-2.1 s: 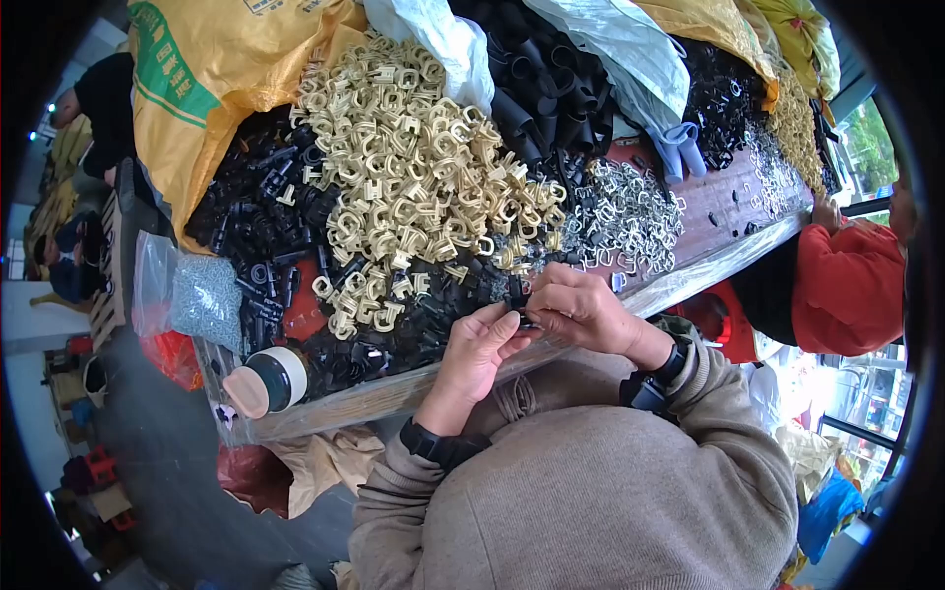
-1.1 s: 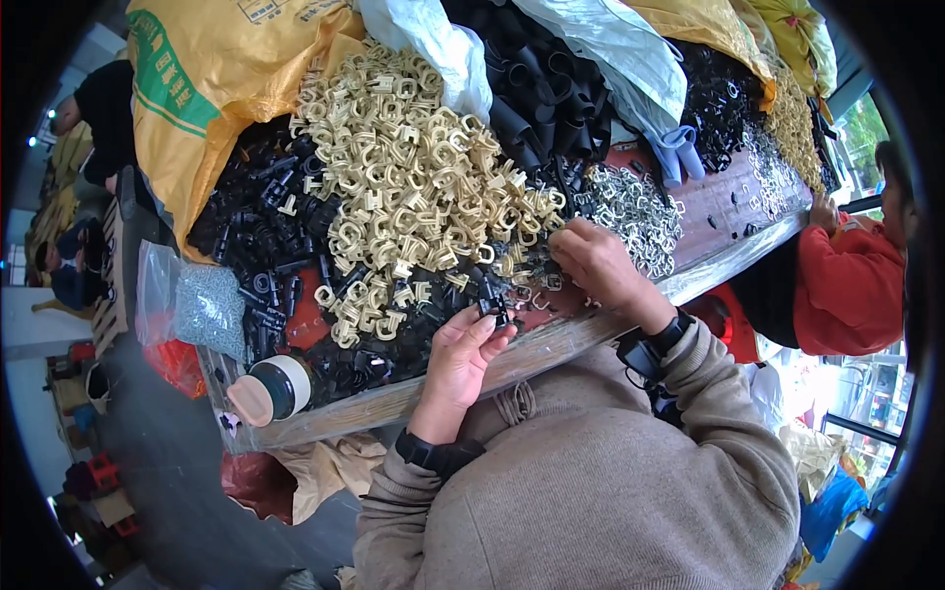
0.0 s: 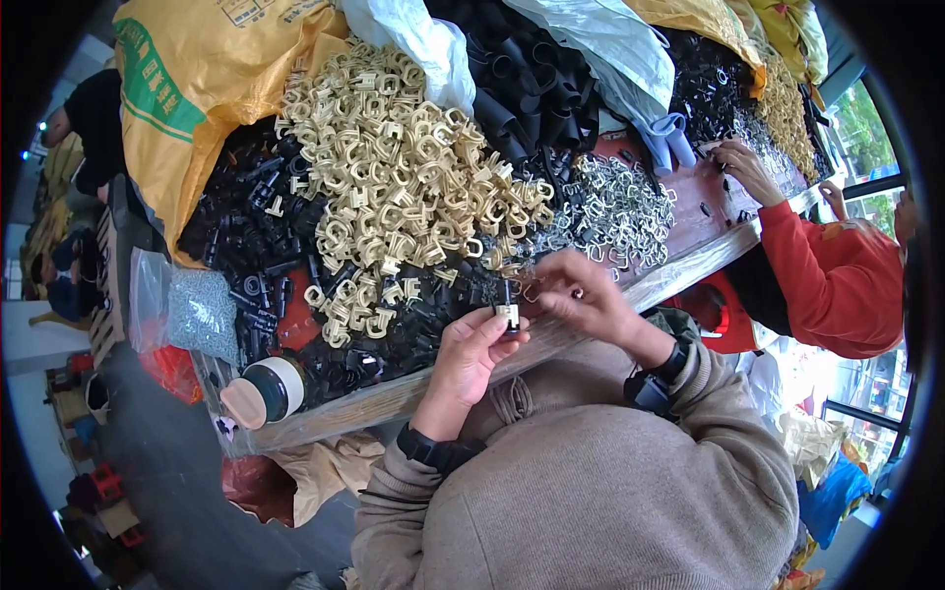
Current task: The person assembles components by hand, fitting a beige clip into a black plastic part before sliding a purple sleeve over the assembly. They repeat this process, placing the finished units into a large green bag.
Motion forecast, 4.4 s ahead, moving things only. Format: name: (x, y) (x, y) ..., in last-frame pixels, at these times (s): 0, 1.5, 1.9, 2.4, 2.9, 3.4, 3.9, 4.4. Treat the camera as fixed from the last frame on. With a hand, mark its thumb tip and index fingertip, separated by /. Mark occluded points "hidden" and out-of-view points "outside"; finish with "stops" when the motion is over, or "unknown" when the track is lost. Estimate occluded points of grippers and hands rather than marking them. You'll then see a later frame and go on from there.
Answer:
black plastic part: (506, 307) (521, 304) (534, 321) (531, 299) (535, 304) (539, 333) (542, 326) (530, 328)
beige plastic clip: (508, 316) (521, 312) (522, 312) (524, 312) (526, 316) (533, 336) (533, 331) (534, 328)
purple sleeve with strap: (678, 142) (678, 142) (678, 142) (683, 147) (725, 168) (574, 331) (588, 323) (572, 330)
left hand: (499, 317)/(513, 310) (515, 318)/(525, 309) (521, 316)/(530, 304) (518, 311)/(532, 313) (520, 313)/(527, 298) (532, 333)/(537, 316) stops
right hand: (546, 302)/(542, 280) (547, 323)/(536, 313) (541, 323)/(537, 300) (687, 168)/(698, 151) (730, 173)/(732, 162) (575, 316)/(546, 308) (581, 266)/(548, 300) (568, 272)/(539, 320)

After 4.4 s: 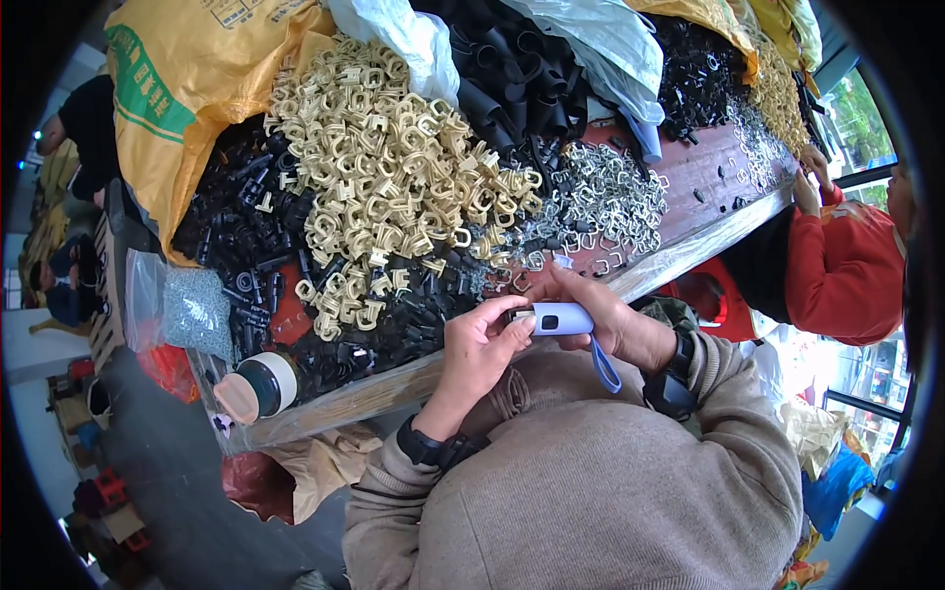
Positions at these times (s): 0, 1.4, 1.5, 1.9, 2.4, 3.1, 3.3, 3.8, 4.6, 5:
black plastic part: (520, 317) (521, 322) hidden hidden hidden hidden hidden hidden (586, 292) (518, 271)
beige plastic clip: (524, 317) hidden hidden hidden hidden hidden hidden hidden (595, 288) (535, 263)
purple sleeve with strap: (563, 319) (562, 332) (548, 343) (550, 350) (544, 319) (507, 334) (516, 357) (504, 369) (440, 374) (485, 311)
left hand: (529, 321)/(524, 299) (480, 260)/(482, 240) (482, 255)/(485, 225) (496, 271)/(512, 232) (534, 297)/(516, 261) (537, 341)/(527, 297) (540, 363)/(537, 318) (519, 390)/(523, 356) (474, 387)/(486, 348) (504, 324)/(501, 287)
right hand: (556, 260)/(529, 309) (596, 320)/(510, 304) (580, 327)/(504, 322) (569, 330)/(511, 336) (571, 311)/(524, 288) (560, 365)/(534, 325) (587, 400)/(550, 389) (563, 369)/(528, 386) (605, 273)/(576, 306) (590, 194)/(533, 219)

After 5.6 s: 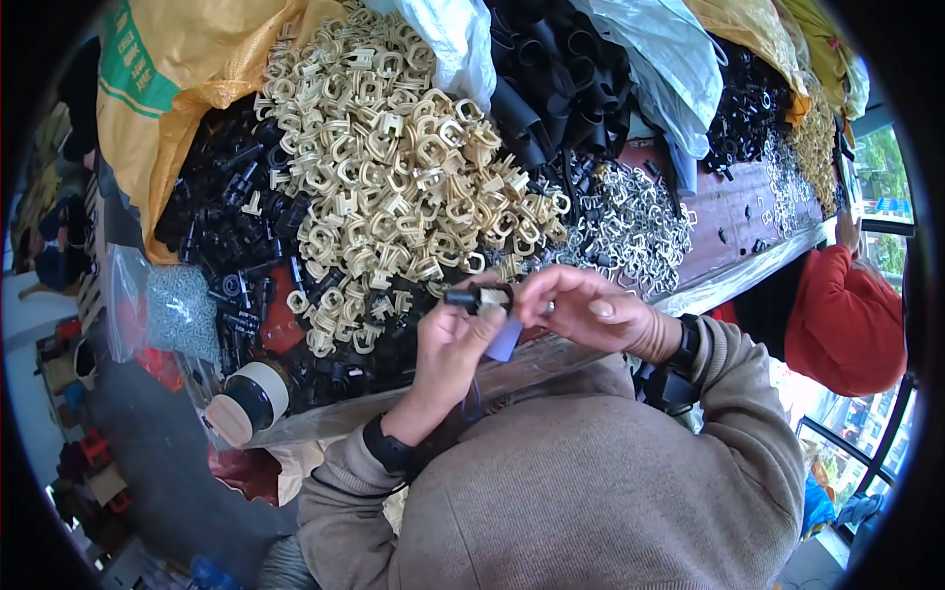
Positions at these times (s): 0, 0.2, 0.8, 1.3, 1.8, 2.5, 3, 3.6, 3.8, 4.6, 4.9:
black plastic part: (475, 298) (459, 305) (435, 334) (470, 336) (482, 333) (521, 330) (546, 348) (518, 338) (515, 338) (514, 365) (527, 365)
beige plastic clip: (493, 298) (472, 308) (447, 341) (478, 346) (488, 345) (521, 351) (537, 365) (512, 353) (506, 351) (523, 369) (529, 368)
purple sleeve with strap: (503, 336) (499, 349) (548, 271) (614, 254) (613, 269) (613, 269) (613, 269) (625, 262) (705, 239) (556, 376) (558, 374)
small purple button: hidden hidden hidden (533, 316) (534, 330) (535, 355) (542, 370) (513, 354) (506, 353) hidden hidden
left hand: (504, 318)/(501, 281) (459, 307)/(467, 281) (446, 346)/(450, 325) (477, 352)/(482, 329) (487, 350)/(490, 321) (526, 358)/(526, 322) (534, 364)/(550, 341) (514, 352)/(514, 333) (506, 352)/(510, 333) (532, 380)/(531, 347) (537, 376)/(535, 348)
right hand: (601, 312)/(521, 300) (558, 383)/(504, 343) (552, 301)/(539, 263) (599, 283)/(603, 252) (548, 315)/(544, 305) (541, 364)/(536, 338) (551, 375)/(555, 353) (647, 283)/(648, 244) (693, 251)/(667, 220) (554, 352)/(527, 331) (552, 339)/(529, 338)

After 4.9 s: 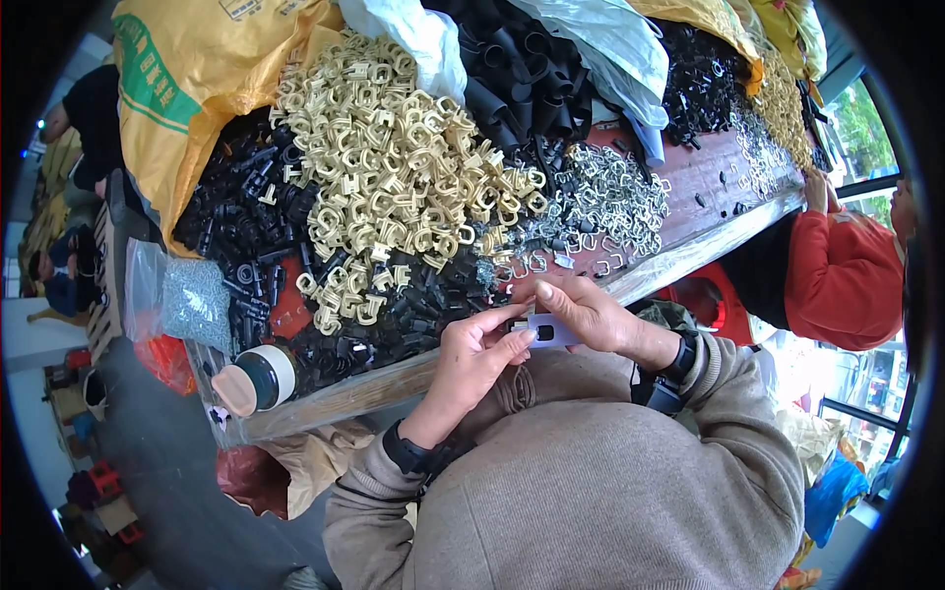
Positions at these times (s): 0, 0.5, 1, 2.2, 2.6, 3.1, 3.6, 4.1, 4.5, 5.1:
purple sleeve with strap: (552, 330) (567, 347) (561, 327) hidden hidden hidden hidden hidden hidden hidden
black plastic part: hidden hidden hidden hidden hidden hidden hidden (260, 250) (418, 277) (515, 291)
left hand: (532, 332)/(528, 311) (541, 332)/(527, 293) (534, 252)/(528, 220) (494, 313)/(494, 288) (379, 279)/(366, 259) (288, 252)/(267, 240) (274, 234)/(241, 221) (278, 234)/(255, 232) (425, 269)/(413, 252) (537, 295)/(530, 291)
right hand: (539, 290)/(522, 303) (588, 393)/(516, 319) (583, 269)/(514, 297) (674, 370)/(678, 356) (622, 311)/(617, 307) (585, 297)/(579, 287) (563, 274)/(562, 266) (553, 267)/(552, 260) (555, 268)/(551, 260) (542, 281)/(526, 267)

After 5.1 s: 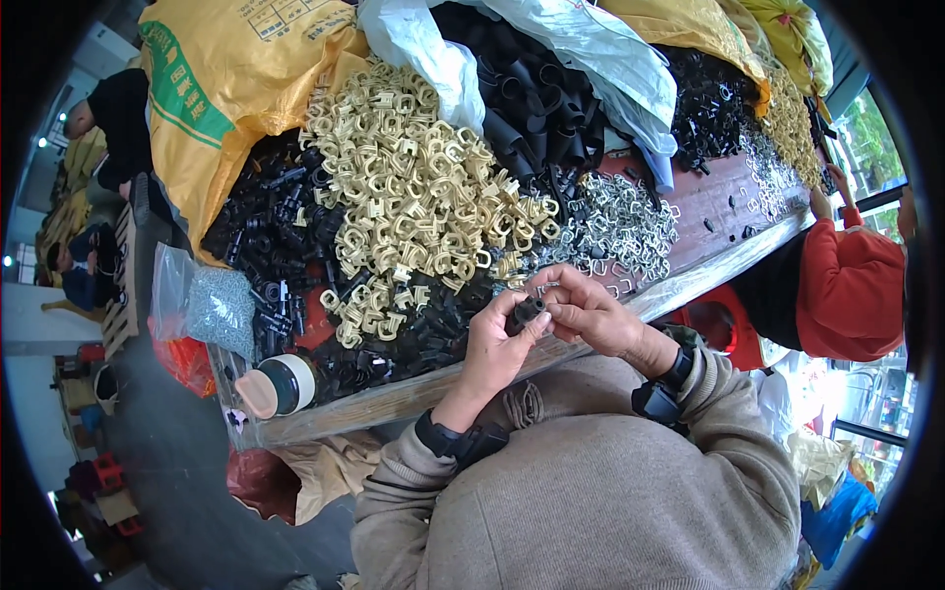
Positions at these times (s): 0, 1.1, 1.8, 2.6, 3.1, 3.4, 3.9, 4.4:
black plastic part: (526, 313) (539, 303) (546, 324) (542, 324) (533, 319) (526, 315) (518, 310) (522, 297)
left hand: (547, 316)/(540, 312) (524, 309)/(540, 294) (539, 333)/(554, 320) (528, 331)/(544, 319) (518, 328)/(534, 317) (511, 326)/(526, 316) (506, 323)/(520, 310) (507, 311)/(520, 297)
right hand: (551, 303)/(537, 290) (555, 329)/(560, 321) (551, 346)/(561, 337) (572, 331)/(574, 323) (581, 295)/(580, 278) (558, 298)/(557, 281) (557, 295)/(564, 288) (548, 309)/(553, 299)

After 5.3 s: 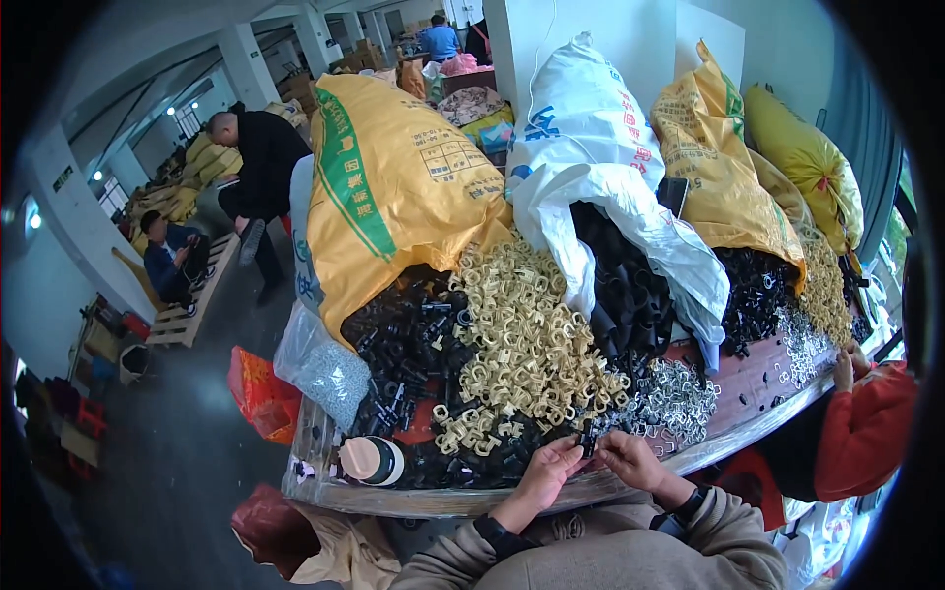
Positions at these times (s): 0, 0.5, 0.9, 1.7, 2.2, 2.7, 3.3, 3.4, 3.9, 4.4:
black plastic part: (586, 441) (590, 447) (596, 447) (598, 457) (587, 454) (571, 454) (575, 451) (578, 451) stops
left hand: (577, 449)/(587, 439) (579, 454)/(588, 445) (583, 456)/(595, 447) (586, 462)/(597, 458) (577, 460)/(587, 455) (561, 463)/(570, 460) (564, 459)/(575, 450) (568, 459)/(578, 449) stops
right hand: (601, 452)/(601, 452) (615, 444)/(615, 447) (607, 451)/(613, 453) (610, 466)/(614, 456) (636, 456)/(635, 441) (616, 446)/(616, 433) (594, 447)/(595, 456) (594, 446)/(595, 458) (605, 444)/(605, 451) (605, 446)/(609, 450)

